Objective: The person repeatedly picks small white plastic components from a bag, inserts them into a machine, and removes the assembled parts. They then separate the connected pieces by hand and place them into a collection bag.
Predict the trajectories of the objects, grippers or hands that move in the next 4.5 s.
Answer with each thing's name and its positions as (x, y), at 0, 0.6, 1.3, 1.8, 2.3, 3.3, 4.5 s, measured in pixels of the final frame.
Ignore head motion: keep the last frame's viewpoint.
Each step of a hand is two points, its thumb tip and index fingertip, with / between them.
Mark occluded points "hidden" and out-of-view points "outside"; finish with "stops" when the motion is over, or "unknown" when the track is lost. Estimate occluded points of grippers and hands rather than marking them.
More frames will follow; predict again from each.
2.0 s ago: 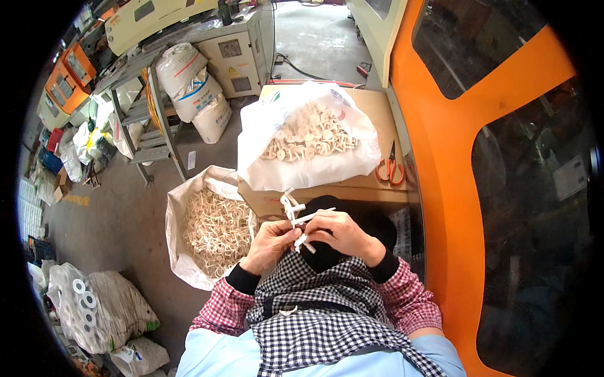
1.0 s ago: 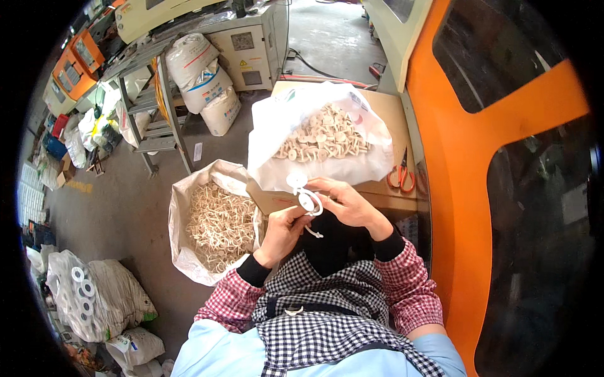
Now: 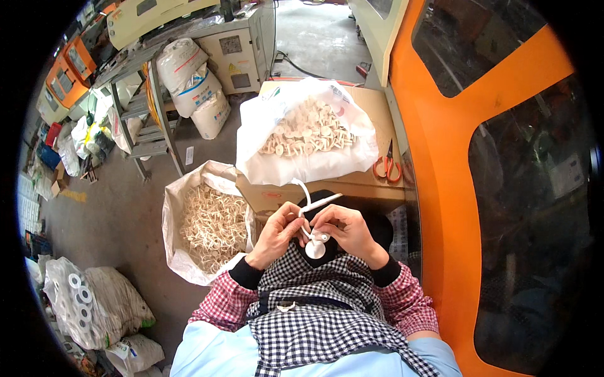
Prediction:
white branched plastic runner: (305, 207) (316, 210) (303, 212) (275, 188) (280, 178) (180, 245) hidden
white plastic disc part with stem: (315, 248) (319, 230) (296, 197) (296, 204) hidden hidden hidden
white plastic disc part with stem: hidden (311, 245) (301, 229) (294, 219) (299, 194) (320, 221) (313, 242)
left hand: (301, 217)/(303, 215) (302, 218)/(304, 216) (288, 223)/(290, 215) (274, 197)/(274, 199) (273, 192)/(274, 191) (192, 246)/(186, 245) (318, 253)/(315, 227)
right hand: (320, 227)/(317, 223) (323, 224)/(322, 221) (296, 186)/(294, 191) (295, 201)/(292, 197) (314, 119)/(313, 126) (324, 213)/(315, 225) (316, 249)/(320, 222)

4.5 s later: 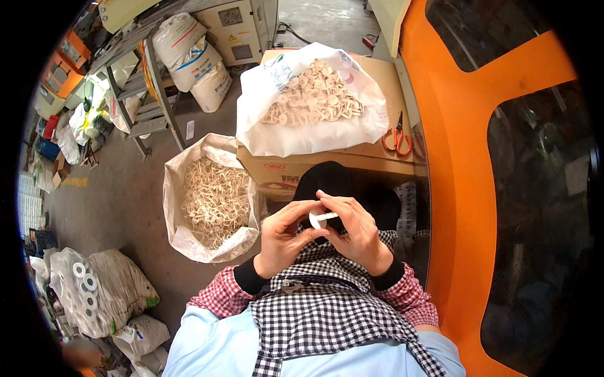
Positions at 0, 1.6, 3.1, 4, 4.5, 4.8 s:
orange sliding machine door with window: (524, 221) (573, 253) hidden hidden hidden hidden
handful of small metal inserts: hidden hidden (474, 283) (473, 281) (438, 251) (410, 251)
left hand: (324, 232)/(321, 203) outside (485, 257)/(484, 252) (470, 272)/(474, 273) (446, 245)/(443, 253) (415, 242)/(417, 248)
right hand: (322, 226)/(327, 197) (380, 280)/(384, 271) (475, 286)/(478, 283) (471, 285)/(474, 284) (568, 220)/(566, 218) (579, 208)/(577, 202)

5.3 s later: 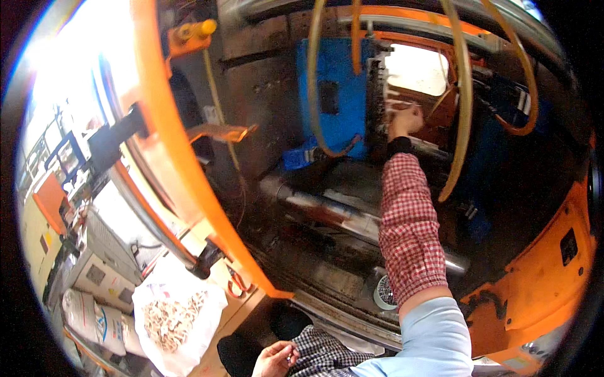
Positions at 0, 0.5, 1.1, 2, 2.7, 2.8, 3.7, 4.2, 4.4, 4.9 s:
white molded runner with attached discs: (393, 102) (227, 334) (216, 326) stops
handful of small metal inserts: (289, 356) (262, 369) (259, 348) (318, 304) (319, 296) (326, 293) (315, 264) (313, 297) (311, 300) (307, 290)
left hand: (286, 345)/(293, 343) (255, 359)/(261, 358) (255, 342)/(263, 341) (319, 292)/(329, 299) (318, 287)/(329, 285) (325, 282)/(335, 282) (312, 256)/(320, 247) (307, 283)/(319, 280) (304, 283)/(317, 284) (302, 270)/(319, 277)
right hand: (412, 103)/(408, 106) (241, 327)/(239, 323) (261, 344)/(257, 339) (379, 126)/(383, 120) (365, 130)/(380, 120) (372, 128)/(385, 118) (358, 147)/(356, 147) (376, 109)/(378, 108) (373, 114)/(374, 109) (342, 164)/(341, 164)

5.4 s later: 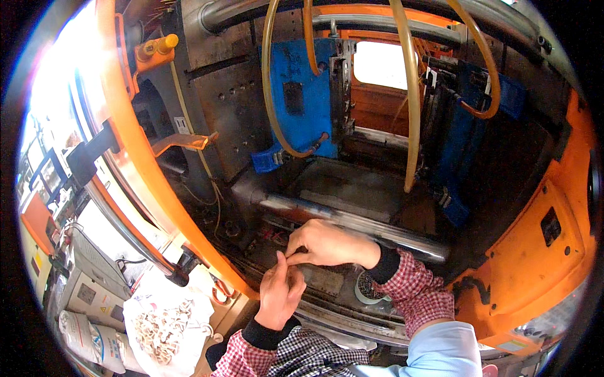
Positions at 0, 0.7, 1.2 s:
handful of small metal inserts: (287, 267) (294, 298) (297, 299)
left hand: (277, 255)/(303, 259) (290, 287)/(299, 282) (293, 290)/(303, 284)
right hand: (292, 259)/(289, 252) (346, 87)/(351, 88) (347, 85)/(352, 86)

